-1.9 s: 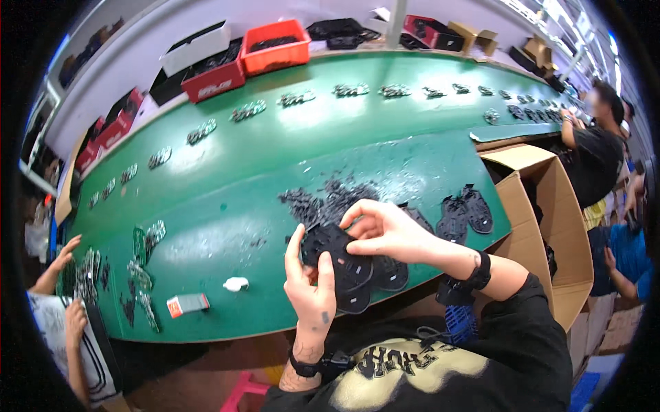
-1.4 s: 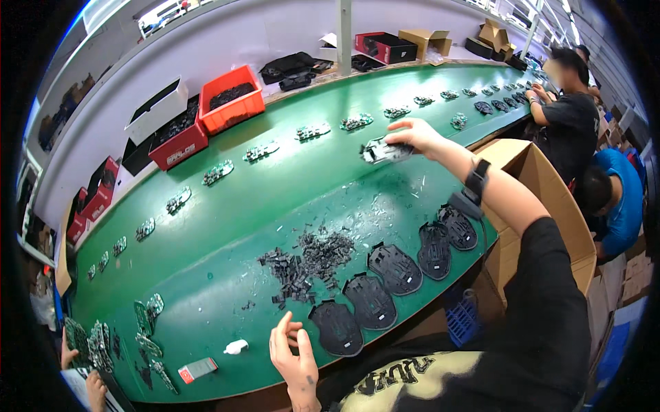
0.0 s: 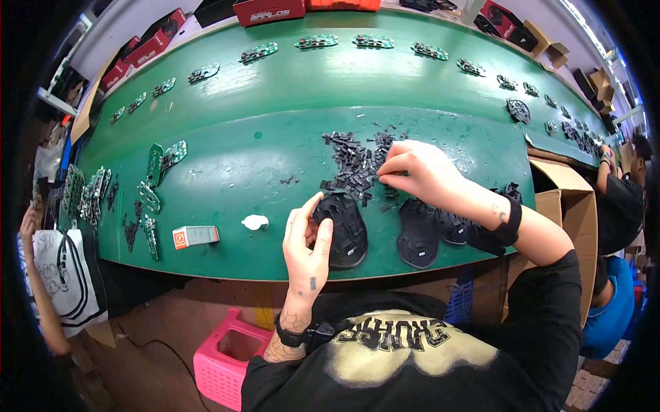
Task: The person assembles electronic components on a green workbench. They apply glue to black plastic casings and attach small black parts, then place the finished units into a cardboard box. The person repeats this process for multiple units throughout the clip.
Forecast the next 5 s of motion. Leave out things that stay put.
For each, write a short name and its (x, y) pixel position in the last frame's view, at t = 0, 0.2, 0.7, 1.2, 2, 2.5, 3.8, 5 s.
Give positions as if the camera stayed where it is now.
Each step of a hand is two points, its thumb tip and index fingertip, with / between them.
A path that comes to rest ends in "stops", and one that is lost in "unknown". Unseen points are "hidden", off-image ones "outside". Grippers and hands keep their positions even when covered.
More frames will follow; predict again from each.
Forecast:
black plastic mouse casing: (341, 230) (332, 226) (329, 227) (358, 226) (372, 223) (368, 223) (346, 223) (497, 102)
left hand: (329, 220)/(317, 198) (313, 216)/(311, 200) (321, 218)/(307, 195) (354, 215)/(340, 188) (368, 214)/(352, 186) (366, 218)/(349, 191) (340, 217)/(321, 192) (412, 222)/(416, 196)
right hand: (388, 181)/(386, 173) (378, 184)/(375, 176) (382, 181)/(380, 176) (401, 228)/(393, 222) (404, 240)/(403, 232) (394, 241)/(398, 228) (397, 195)/(396, 188) (499, 95)/(507, 91)

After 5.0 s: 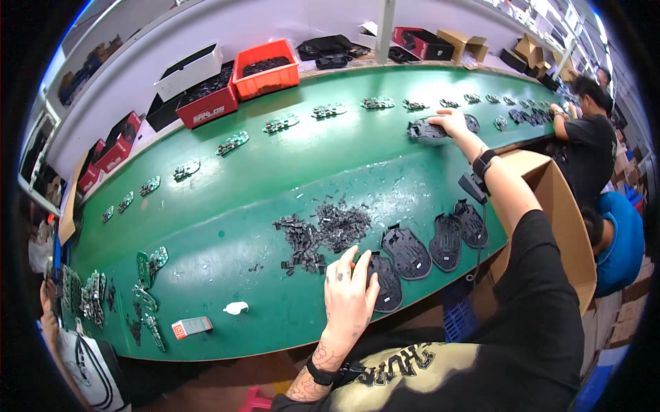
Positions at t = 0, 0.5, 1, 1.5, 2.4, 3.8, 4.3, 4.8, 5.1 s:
black plastic mouse casing: (385, 283) (363, 299) (304, 353) (320, 342) (314, 305) (286, 309) (292, 309) (336, 285) (362, 255)
left hand: (372, 276)/(367, 254) (353, 293)/(347, 266) (293, 338)/(282, 317) (304, 331)/(299, 316) (300, 293)/(297, 280) (277, 297)/(270, 284) (281, 298)/(271, 287) (321, 283)/(302, 262) (348, 259)/(334, 237)
right hand: (428, 121)/(435, 113) (423, 103)/(428, 100) (361, 200)/(357, 197) (357, 325)/(352, 320) (344, 319)/(337, 313) (351, 270)/(347, 264) (354, 281)/(354, 276) (355, 282)/(352, 275) (372, 256)/(367, 230)

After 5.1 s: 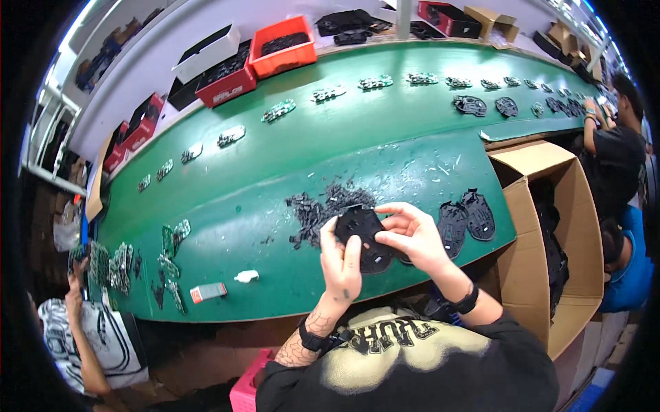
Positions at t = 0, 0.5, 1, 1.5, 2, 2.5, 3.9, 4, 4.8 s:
black plastic mouse casing: (364, 239) (416, 124) (432, 108) (427, 103) stops
black plastic mouse casing: (407, 234) (407, 234) (400, 239) (357, 254) (312, 271) (301, 266) (320, 277) (319, 277) (309, 273)
left hand: (355, 239)/(344, 216) (391, 229)/(381, 203) (390, 233)/(386, 212) (349, 254)/(342, 232) (308, 263)/(300, 249) (294, 257)/(287, 241) (318, 264)/(305, 245) (317, 265)/(305, 245) (308, 265)/(300, 244)
right hand: (379, 238)/(378, 212) (415, 111)/(414, 109) (432, 99)/(434, 96) (375, 164)/(367, 159) (360, 186)/(360, 182) (367, 160)/(354, 157) (352, 268)/(349, 267) (352, 266)/(350, 266) (339, 279)/(335, 275)

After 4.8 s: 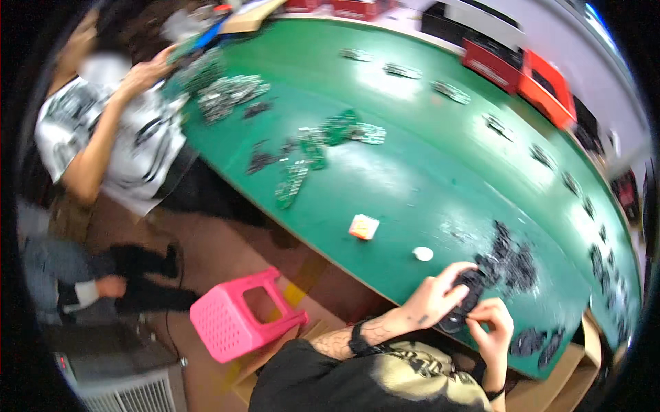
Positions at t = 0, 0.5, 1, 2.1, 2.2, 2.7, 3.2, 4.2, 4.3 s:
black plastic mouse casing: (461, 300) (479, 296) (473, 296) (483, 304) (491, 300) (532, 307) (560, 309) (598, 241) (598, 241)
black plastic mouse casing: (528, 342) (528, 342) (528, 342) (528, 342) (528, 342) (528, 342) (528, 342) (519, 328) (520, 327)
left hand: (463, 290)/(470, 266) (473, 289)/(479, 266) (470, 287)/(474, 265) (471, 292)/(474, 264) (478, 290)/(483, 259) (514, 300)/(519, 269) (547, 308)/(555, 280) (501, 341)/(526, 306) (501, 341)/(525, 307)
right hand: (469, 322)/(473, 318) (480, 324)/(485, 318) (475, 320)/(481, 314) (504, 288)/(507, 282) (515, 292)/(516, 277) (546, 307)/(547, 301) (557, 305)/(556, 291) (574, 230)/(573, 225) (567, 233)/(565, 227)

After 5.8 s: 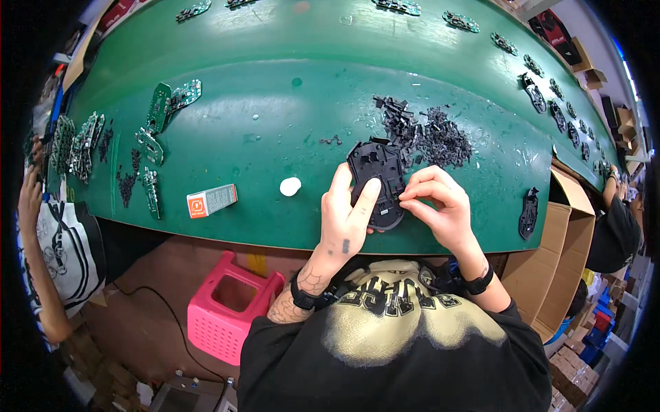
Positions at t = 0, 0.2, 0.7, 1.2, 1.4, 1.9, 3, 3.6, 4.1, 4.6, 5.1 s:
black plastic mouse casing: (378, 184) (378, 186) (380, 186) (382, 192) (363, 190) (371, 186) (499, 76) (576, 116) stops
black plastic mouse casing: (529, 213) (529, 213) (529, 213) (529, 213) (529, 213) (529, 213) (529, 213) (529, 213) (521, 210) (455, 121) (430, 126)
left hand: (374, 179)/(373, 169) (376, 180)/(373, 170) (377, 180)/(375, 168) (377, 188)/(373, 172) (359, 187)/(356, 166) (364, 192)/(343, 162) (362, 202)/(360, 181) (509, 189)/(516, 168) (514, 186)/(514, 171) (420, 94)/(418, 83) (399, 102)/(404, 97)
right hand: (402, 205)/(405, 197) (401, 207)/(403, 197) (401, 206)/(404, 197) (399, 209)/(408, 196) (412, 192)/(420, 186) (407, 188)/(410, 184) (500, 70)/(501, 66) (538, 180)/(545, 165) (563, 215)/(558, 210) (454, 141)/(454, 131) (445, 133)/(445, 127)

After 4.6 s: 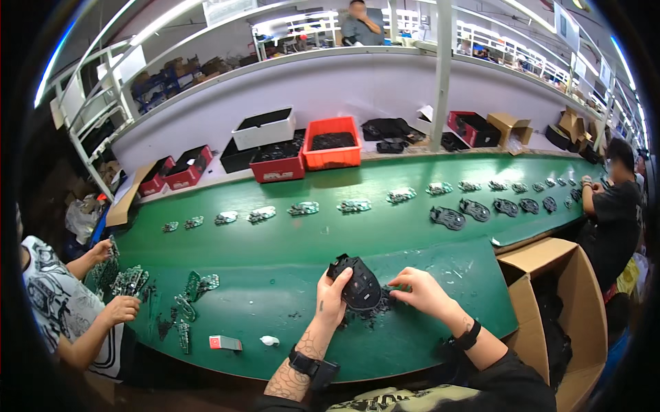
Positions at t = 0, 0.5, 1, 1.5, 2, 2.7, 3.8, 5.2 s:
black plastic mouse casing: (357, 283) (349, 291) (348, 291) (348, 294) (352, 292) (354, 295) (353, 295) (348, 296)
right hand: (393, 293)/(393, 286) (387, 290)/(387, 286) (385, 295)/(381, 291) (385, 290)/(383, 285) (384, 292)/(380, 287) (376, 305)/(374, 299) (374, 298)/(373, 295) (366, 300)/(365, 290)

